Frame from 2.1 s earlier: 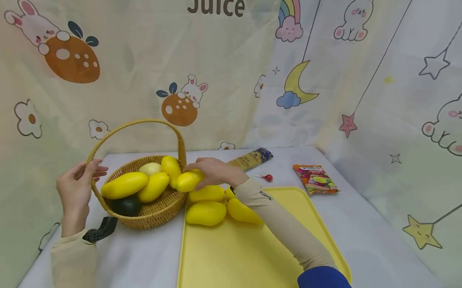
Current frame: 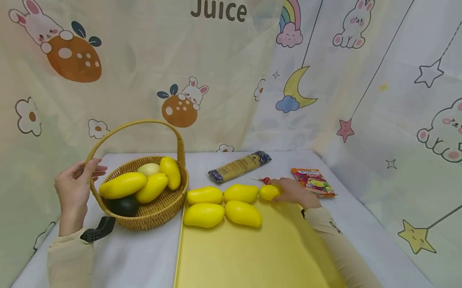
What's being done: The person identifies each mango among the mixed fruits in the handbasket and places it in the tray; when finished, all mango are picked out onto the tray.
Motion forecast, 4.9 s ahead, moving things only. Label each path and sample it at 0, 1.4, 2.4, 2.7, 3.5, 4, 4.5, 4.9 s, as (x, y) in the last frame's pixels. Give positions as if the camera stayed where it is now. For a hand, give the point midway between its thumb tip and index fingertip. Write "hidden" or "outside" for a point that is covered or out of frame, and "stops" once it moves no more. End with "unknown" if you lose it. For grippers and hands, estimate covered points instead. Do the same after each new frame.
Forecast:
yellow mango: (271, 193) (271, 202) (272, 190) stops
yellow mango: (123, 185) (123, 185) (123, 185) (123, 185) (123, 185) (120, 187) (127, 185) (151, 185)
right hand: (272, 194) (266, 192) (190, 187) (168, 184) (128, 186) (124, 187) (132, 186) (158, 184)

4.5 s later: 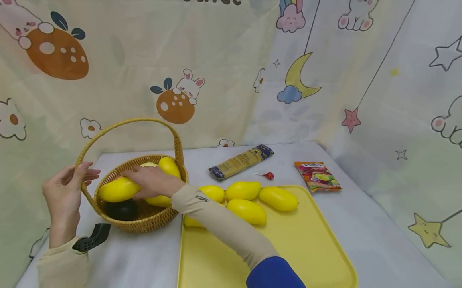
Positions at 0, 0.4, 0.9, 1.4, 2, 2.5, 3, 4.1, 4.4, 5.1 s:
yellow mango: (121, 189) (146, 187) (198, 189) (240, 189) (266, 201) (277, 205) (278, 208) (278, 212) stops
right hand: (126, 189) (153, 186) (203, 187) (246, 189) (273, 202) (283, 207) (284, 210) (267, 197) (242, 192) (186, 191)

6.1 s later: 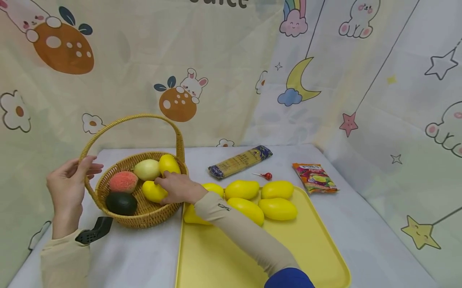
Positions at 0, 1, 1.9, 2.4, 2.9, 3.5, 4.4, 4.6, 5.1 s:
yellow mango: (156, 191) (152, 197) (160, 190) (184, 199) (199, 220) (203, 237) stops
right hand: (157, 195) (155, 198) (164, 191) (189, 200) (202, 222) (205, 240) (204, 237) (203, 227) (180, 193)

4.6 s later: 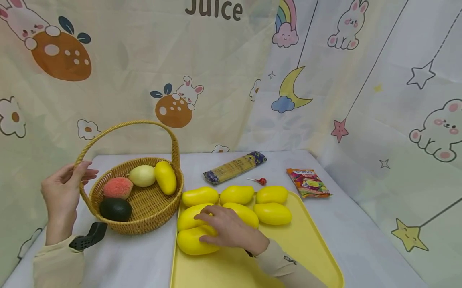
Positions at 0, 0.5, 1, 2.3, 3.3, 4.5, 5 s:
yellow mango: (165, 178) (165, 178) (164, 175) (157, 192) (155, 183) (228, 215) (236, 231)
right hand: (198, 231) (176, 197) (160, 183) (156, 198) (155, 185) (228, 216) (235, 233)

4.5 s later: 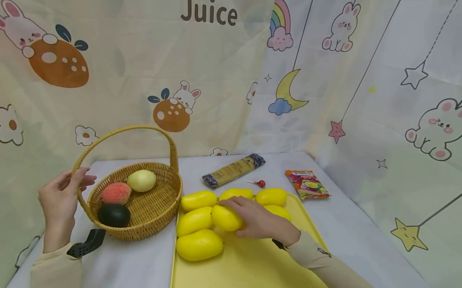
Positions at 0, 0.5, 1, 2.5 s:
yellow mango: (227, 218) (236, 233) (237, 240) (241, 241)
right hand: (228, 218) (235, 235) (236, 241) (246, 229)

